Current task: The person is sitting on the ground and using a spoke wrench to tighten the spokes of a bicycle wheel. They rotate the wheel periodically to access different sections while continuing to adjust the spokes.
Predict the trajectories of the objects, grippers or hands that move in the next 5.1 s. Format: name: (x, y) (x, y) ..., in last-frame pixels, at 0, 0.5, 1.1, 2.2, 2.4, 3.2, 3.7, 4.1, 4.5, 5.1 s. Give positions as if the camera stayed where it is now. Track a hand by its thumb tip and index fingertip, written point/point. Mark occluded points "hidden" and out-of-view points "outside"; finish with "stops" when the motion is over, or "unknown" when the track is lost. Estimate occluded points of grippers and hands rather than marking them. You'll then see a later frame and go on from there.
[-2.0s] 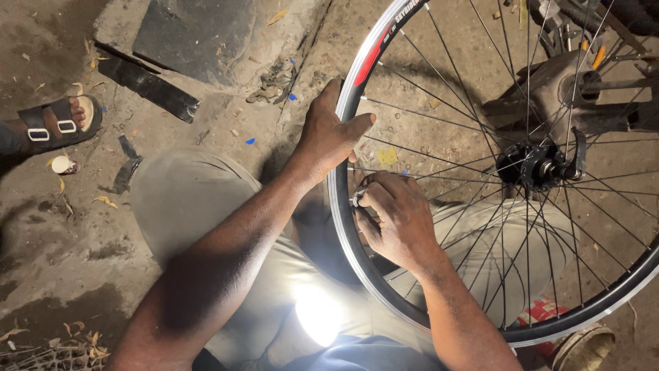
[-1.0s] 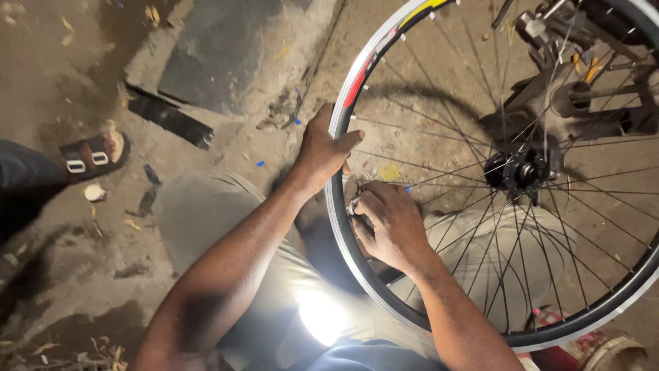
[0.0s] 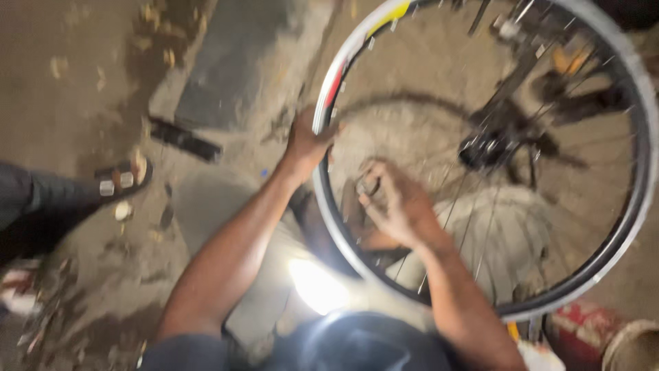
black and silver spoked bicycle wheel: (484, 150) (478, 138) (473, 137) (455, 150) (454, 152) (454, 152) (455, 152) (458, 151) (479, 156) (523, 177)
small round metal spoke wrench: (367, 185) (374, 193) (349, 201) (343, 203) (342, 208) (356, 234) (355, 233) (357, 237) (375, 202) (399, 198)
left hand: (343, 122)/(333, 117) (345, 111)/(332, 101) (340, 112)/(331, 96) (339, 115)/(327, 98) (338, 116)/(325, 96) (331, 116)/(329, 125) (334, 118)/(329, 127) (330, 119)/(327, 122) (357, 200)/(326, 158) (393, 184)/(363, 140)
right hand: (361, 196)/(367, 176) (368, 209)/(363, 192) (346, 209)/(345, 196) (346, 216)/(346, 199) (345, 210)/(350, 203) (361, 233)/(356, 226) (360, 236)/(362, 228) (356, 240)/(365, 232) (364, 208)/(379, 208) (390, 211)/(405, 206)

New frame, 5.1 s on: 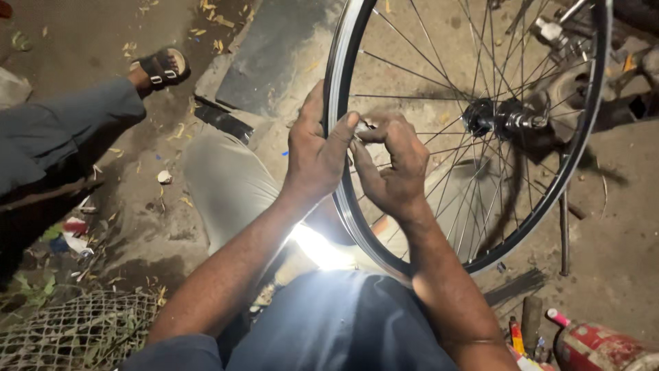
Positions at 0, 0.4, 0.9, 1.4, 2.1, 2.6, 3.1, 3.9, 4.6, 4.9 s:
black and silver spoked bicycle wheel: (482, 116) (459, 131) (467, 147) (499, 135) (509, 141) (497, 125) (499, 121) (513, 126) (502, 125) (510, 128)
small round metal spoke wrench: (364, 130) (354, 145) (362, 153) (348, 151) (359, 144) (374, 146) (376, 137) (380, 141) (375, 134) (374, 150)
left hand: (356, 111)/(337, 71) (351, 114)/(327, 78) (354, 143)/(346, 124) (338, 144)/(351, 147) (348, 154)/(354, 145) (350, 154)/(349, 137) (355, 124)/(360, 114) (354, 135)/(355, 125) (347, 141)/(345, 124) (364, 141)/(360, 129)
right hand: (355, 143)/(367, 137) (361, 154)/(364, 137) (362, 159)/(364, 149) (343, 160)/(352, 149) (355, 151)/(366, 142) (382, 162)/(380, 131) (384, 144)/(381, 125) (376, 157)/(383, 134) (367, 156)/(373, 117) (371, 162)/(376, 146)

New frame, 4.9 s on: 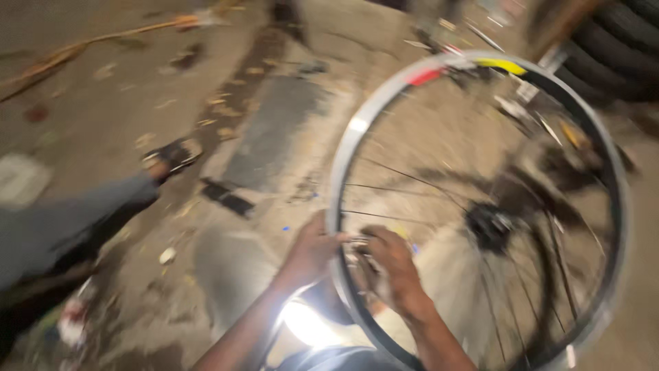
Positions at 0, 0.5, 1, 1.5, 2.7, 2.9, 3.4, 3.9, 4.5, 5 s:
black and silver spoked bicycle wheel: (482, 222) (454, 243) (448, 241) (453, 236) (466, 213) (463, 216) (463, 216) (481, 222) (458, 219) (467, 217)
small round metal spoke wrench: (359, 245) (369, 236) (364, 231) (368, 253) (356, 240) (353, 239) (354, 241) (353, 226) (350, 244) (353, 243)
left hand: (351, 235)/(347, 221) (355, 257)/(343, 200) (346, 249)/(341, 202) (356, 250)/(346, 205) (346, 258)/(334, 206) (346, 258)/(336, 207) (346, 258)/(336, 208) (338, 256)/(329, 211) (322, 263)/(314, 217) (336, 264)/(322, 212)
right hand: (358, 256)/(361, 244) (362, 246)/(379, 229) (361, 240)/(370, 224) (373, 255)/(375, 242) (356, 240)/(353, 228) (361, 243)/(356, 234) (358, 241)/(353, 230) (346, 251)/(351, 225) (342, 265)/(353, 254) (349, 256)/(352, 243)

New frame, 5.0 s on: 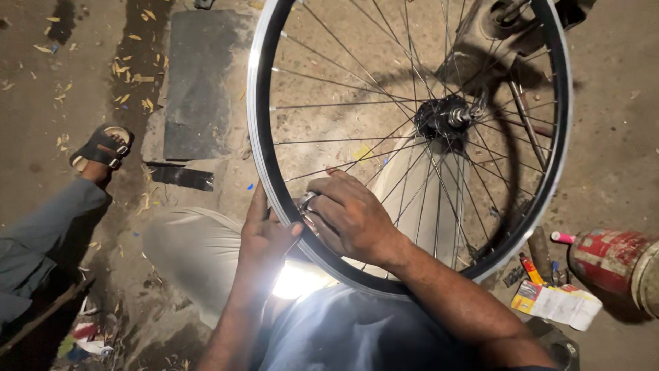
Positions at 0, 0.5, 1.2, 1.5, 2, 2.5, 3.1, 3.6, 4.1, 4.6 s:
black and silver spoked bicycle wheel: (430, 121) (423, 132) (432, 125) (433, 128) (434, 125) (431, 135) (431, 131) (431, 126) (432, 125) (423, 132)
small round metal spoke wrench: (308, 203) (338, 201) (318, 207) (322, 203) (327, 203) (333, 203) (311, 207) (313, 213) (314, 201) (336, 197)
left hand: (301, 229)/(268, 175) (318, 238)/(270, 164) (308, 211)/(273, 143) (308, 210)/(274, 147) (320, 219)/(271, 163) (299, 203)/(261, 141) (296, 203)/(257, 149) (301, 212)/(257, 154) (322, 225)/(270, 165) (306, 187)/(269, 124)
right hand: (308, 218)/(306, 204) (332, 213)/(330, 192) (326, 210)/(310, 196) (329, 226)/(326, 202) (329, 217)/(333, 206) (338, 209)/(330, 189) (317, 223)/(316, 208) (315, 238)/(313, 220) (319, 220)/(321, 204) (350, 205)/(333, 181)

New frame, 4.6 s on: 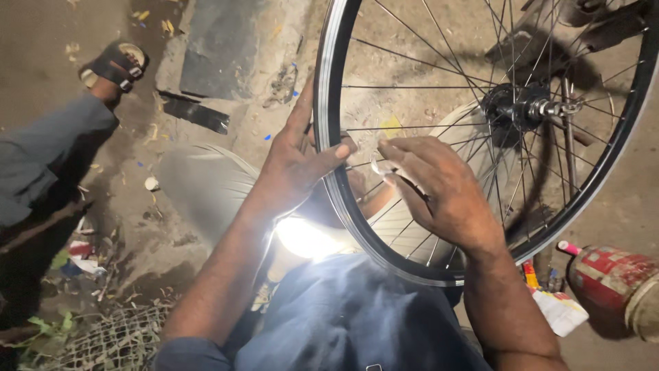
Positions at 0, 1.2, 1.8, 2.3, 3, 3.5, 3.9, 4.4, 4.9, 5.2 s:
black and silver spoked bicycle wheel: (505, 108) (515, 98) (506, 101) (505, 101) (521, 90) (511, 99) (517, 97) (516, 94) (511, 98) (516, 103)
small round metal spoke wrench: (382, 166) (360, 166) (374, 149) (353, 160) (392, 127) (354, 156) (363, 153) (388, 163) (364, 171) (376, 162)
left hand: (352, 149)/(318, 69) (357, 178)/(310, 109) (335, 142)/(303, 66) (334, 139)/(307, 73) (361, 157)/(315, 94) (342, 133)/(310, 83) (342, 132)/(310, 81) (347, 127)/(308, 56) (354, 121)/(316, 50) (353, 121)/(311, 57)
right hand: (395, 177)/(383, 147) (364, 185)/(362, 168) (378, 166)/(362, 141) (359, 176)/(353, 161) (380, 144)/(389, 131) (361, 160)/(350, 144) (361, 169)/(362, 161) (391, 171)/(389, 149) (373, 180)/(361, 165) (381, 187)/(373, 149)

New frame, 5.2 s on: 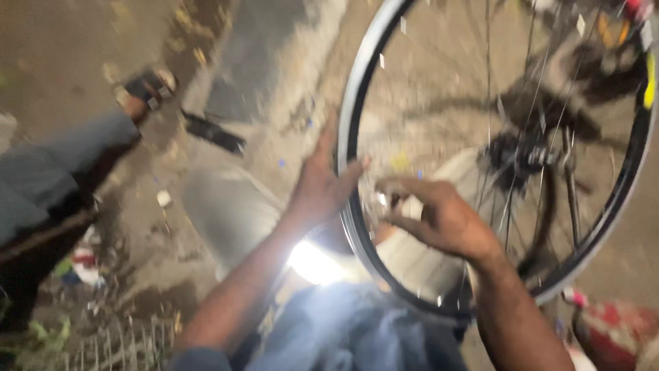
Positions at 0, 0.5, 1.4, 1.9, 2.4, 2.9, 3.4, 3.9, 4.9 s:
black and silver spoked bicycle wheel: (507, 157) (515, 158) (525, 165) (517, 158) (513, 168) (521, 159) (515, 147) (513, 151) (512, 143)
small round metal spoke wrench: (385, 199) (382, 205) (387, 177) (409, 199) (391, 204) (394, 200) (386, 193) (394, 187) (393, 168)
left hand: (368, 162)/(336, 107) (367, 167)/(335, 110) (381, 182)/(364, 140) (385, 197)/(365, 136) (381, 194)/(363, 132) (381, 192)/(361, 131) (373, 186)/(353, 128) (382, 191)/(357, 141) (384, 203)/(358, 145)
right hand: (389, 222)/(383, 188) (381, 222)/(380, 201) (381, 190)/(387, 186) (408, 210)/(410, 191) (401, 204)/(389, 193) (396, 211)/(395, 189) (387, 214)/(383, 175) (386, 208)/(397, 199) (381, 184)/(394, 173)

